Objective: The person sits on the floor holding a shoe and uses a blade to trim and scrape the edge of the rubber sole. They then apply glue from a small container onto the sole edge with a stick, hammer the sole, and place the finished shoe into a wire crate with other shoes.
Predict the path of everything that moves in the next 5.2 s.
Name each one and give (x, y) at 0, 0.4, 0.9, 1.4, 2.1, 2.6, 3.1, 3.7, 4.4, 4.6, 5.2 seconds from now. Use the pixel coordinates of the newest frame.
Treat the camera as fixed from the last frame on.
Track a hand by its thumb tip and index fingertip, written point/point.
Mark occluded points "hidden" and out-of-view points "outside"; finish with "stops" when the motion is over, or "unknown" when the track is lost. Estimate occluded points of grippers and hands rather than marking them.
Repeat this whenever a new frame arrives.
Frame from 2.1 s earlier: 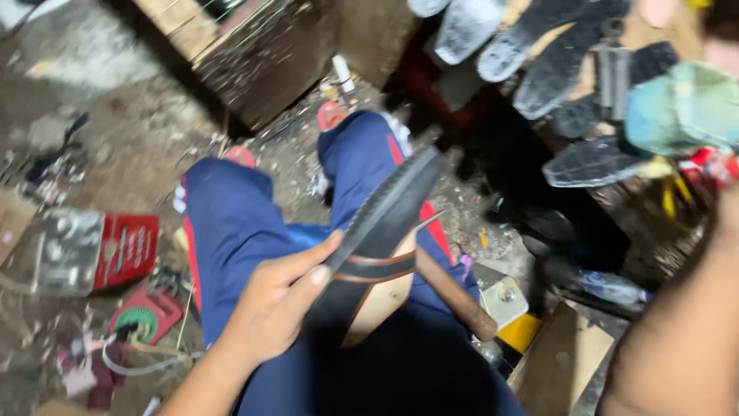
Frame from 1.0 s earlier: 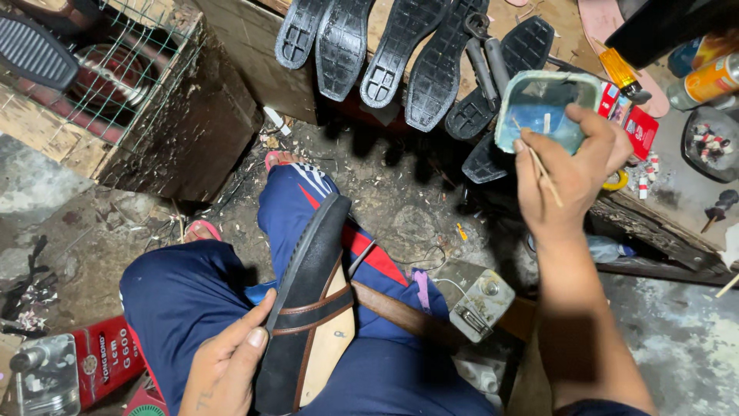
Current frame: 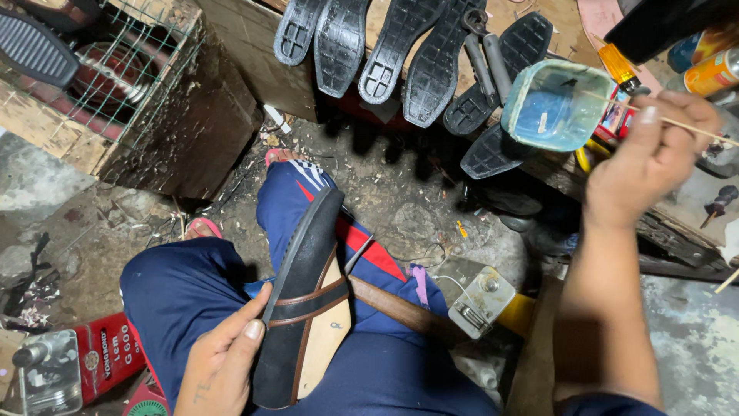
black shoe with brown-trimmed strap on a wooden last: (303, 300) (304, 301) (236, 273) (267, 273) (298, 278) (298, 280) stops
thin wooden glue stick: (676, 124) (657, 130) (646, 148) (599, 127) (589, 134) (584, 135) (583, 136) (590, 133) (629, 136) (621, 136) (607, 122)
left hand: (255, 325)/(269, 292) (255, 327)/(268, 294) (195, 310)/(229, 291) (228, 298)/(267, 285) (245, 297)/(281, 287) (243, 303)/(278, 293) (248, 303)/(278, 290) (245, 306)/(273, 293) (245, 310)/(265, 295) (251, 307)/(273, 290) (248, 310)/(272, 291)
right hand: (647, 111)/(636, 107) (638, 119)/(645, 112) (616, 126)/(617, 126) (573, 115)/(576, 114) (561, 124)/(562, 120) (554, 125)/(555, 123) (554, 129)/(554, 129) (561, 121)/(565, 116) (600, 122)/(601, 114) (599, 119)/(603, 109) (586, 108)/(590, 96)

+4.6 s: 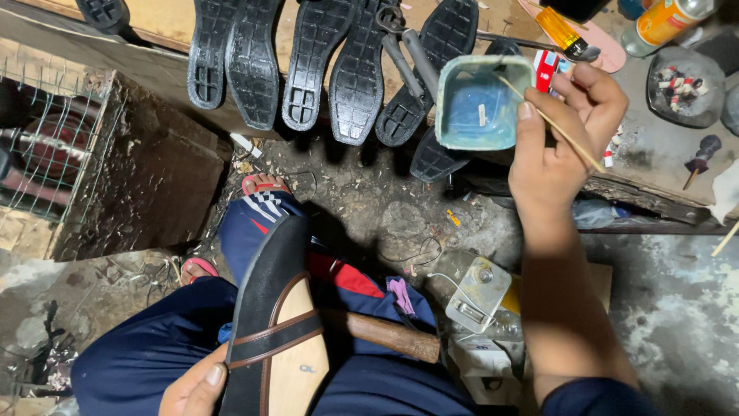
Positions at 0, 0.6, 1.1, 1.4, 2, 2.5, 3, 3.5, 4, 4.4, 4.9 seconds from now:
black shoe with brown-trimmed strap on a wooden last: (275, 321) (272, 323) (272, 322) (272, 323) (271, 325) (273, 347) (222, 347) (184, 371) (191, 368) (191, 370) (187, 374)
thin wooden glue stick: (552, 124) (536, 111) (524, 108) (525, 106) (549, 103) (571, 138) (312, 346) (266, 392) (259, 408) outside (266, 408)
left hand: (218, 363)/(244, 337) (215, 367)/(242, 339) (217, 366)/(242, 341) (216, 366)/(243, 340) (215, 364)/(244, 338) (216, 379)/(244, 339) (183, 389)/(194, 342) outside/(162, 368) outside/(170, 368) stops
right hand: (526, 109)/(528, 98) (511, 99)/(512, 86) (498, 99)/(499, 91) (500, 99)/(505, 87) (522, 95)/(523, 88) (581, 138)/(564, 138) (279, 368)/(278, 350) (226, 404)/(214, 392) outside/(198, 410) outside outside/(201, 411)

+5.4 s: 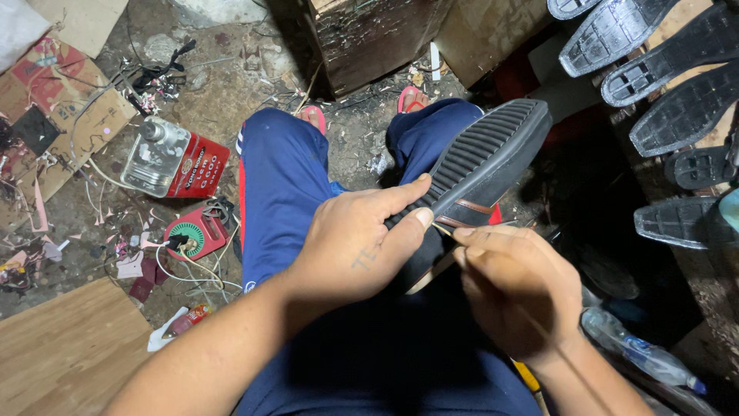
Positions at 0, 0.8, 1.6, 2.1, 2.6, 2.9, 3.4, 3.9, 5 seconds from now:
black shoe with brown-trimmed strap on a wooden last: (464, 199) (424, 215) (421, 201) (413, 211) (409, 230) (411, 229) (411, 232) (427, 239) (439, 238)
thin wooden glue stick: (517, 306) (731, 102) hidden hidden outside outside outside outside (565, 297)
small pale green plastic glue tub: (731, 211) (731, 211) outside outside outside outside outside outside hidden
left hand: (422, 220)/(424, 183) (375, 204)/(396, 195) (369, 203)/(391, 189) (367, 215)/(384, 198) (364, 226)/(380, 211) (367, 223)/(383, 209) (368, 225)/(383, 211) (385, 237)/(400, 215) (402, 247)/(410, 220)
right hand: (460, 259)/(469, 255) (682, 118)/outside (738, 112)/outside outside outside outside outside outside (463, 279)/(480, 269)

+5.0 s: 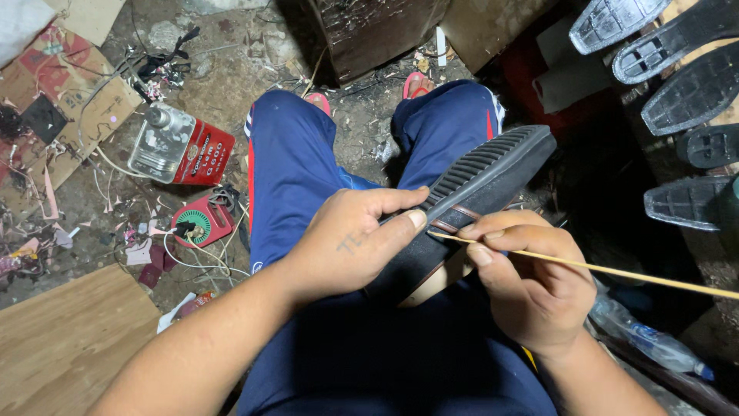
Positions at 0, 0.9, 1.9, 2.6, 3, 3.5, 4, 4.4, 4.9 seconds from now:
black shoe with brown-trimmed strap on a wooden last: (453, 213) (451, 215) (447, 216) (448, 213) (449, 218) (443, 219) (444, 220) (440, 226) (425, 230)
thin wooden glue stick: (583, 266) (491, 320) (459, 329) (519, 318) (545, 317) (538, 322) (545, 307) (731, 271) outside
left hand: (415, 221)/(422, 196) (418, 226)/(420, 201) (415, 223)/(418, 201) (413, 221)/(419, 199) (412, 219)/(419, 202) (410, 217)/(419, 207) (410, 219)/(417, 205) (406, 218)/(415, 205) (390, 215)/(402, 205)
right hand: (477, 252)/(496, 240) (442, 277)/(455, 270) (430, 289)/(433, 286) (450, 263)/(459, 257) (445, 263)/(462, 256) (442, 261)/(458, 258) (449, 254)/(465, 248) (716, 252)/(706, 264) outside

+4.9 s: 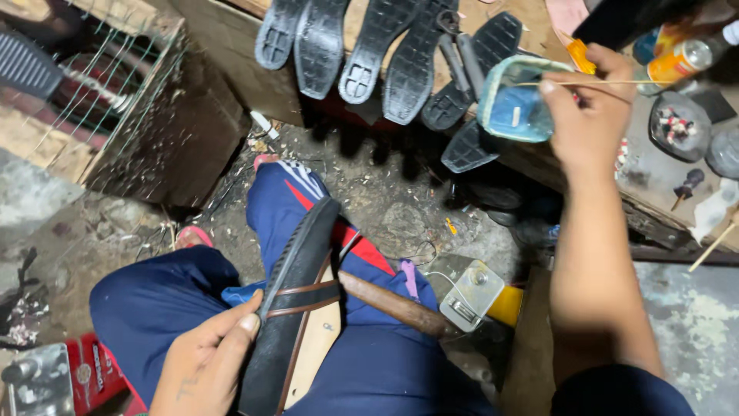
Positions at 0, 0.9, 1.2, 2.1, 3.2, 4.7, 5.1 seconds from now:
thin wooden glue stick: (589, 82) (573, 104) (577, 103) (578, 95) (363, 258) (349, 297) (350, 300)
left hand: (248, 323)/(262, 301) (255, 319)/(267, 298) (255, 320)/(266, 299) (256, 319)/(266, 298) (264, 324)/(282, 298) (255, 331)/(275, 312) (253, 334)/(271, 313)
right hand: (546, 88)/(558, 72) (536, 97)/(538, 85) (535, 92)/(539, 80) (536, 96)/(540, 79) (331, 301)/(331, 284) (298, 334)/(290, 319) (297, 339)/(289, 324)

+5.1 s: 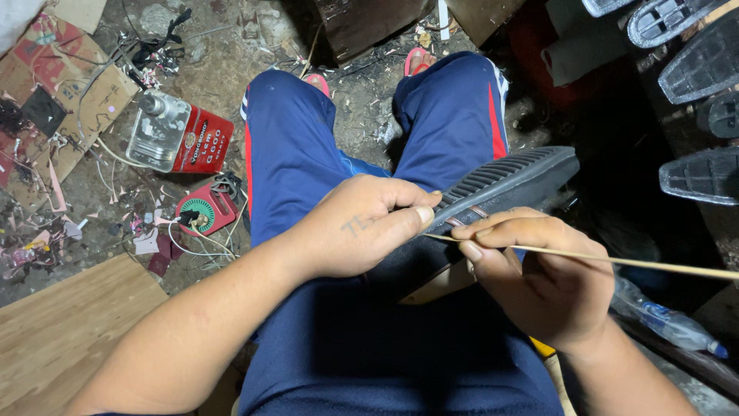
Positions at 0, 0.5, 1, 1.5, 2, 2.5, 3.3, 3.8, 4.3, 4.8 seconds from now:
black shoe with brown-trimmed strap on a wooden last: (465, 220) (464, 212) (461, 208) (459, 209) (456, 208) (455, 208) (447, 204) (447, 197) (454, 210) (464, 216)
thin wooden glue stick: (583, 257) (588, 288) (586, 303) (541, 333) (586, 307) (484, 324) (549, 305) (668, 239) (667, 159) (664, 160)
left hand: (425, 216)/(435, 208) (426, 215)/(434, 201) (421, 216)/(430, 198) (418, 219)/(424, 198) (417, 218)/(421, 199) (415, 214)/(421, 196) (411, 214)/(417, 200) (389, 207)/(407, 185) (382, 216)/(409, 195) (385, 261)/(402, 206)
right hand: (474, 251)/(491, 234) (474, 254)/(491, 245) (469, 257)/(486, 251) (453, 282)/(462, 270) (470, 248)/(488, 245) (439, 280)/(442, 272) (459, 248)/(471, 239) (629, 245)/(662, 232) (628, 135)/(670, 82) (593, 160)/(658, 95)

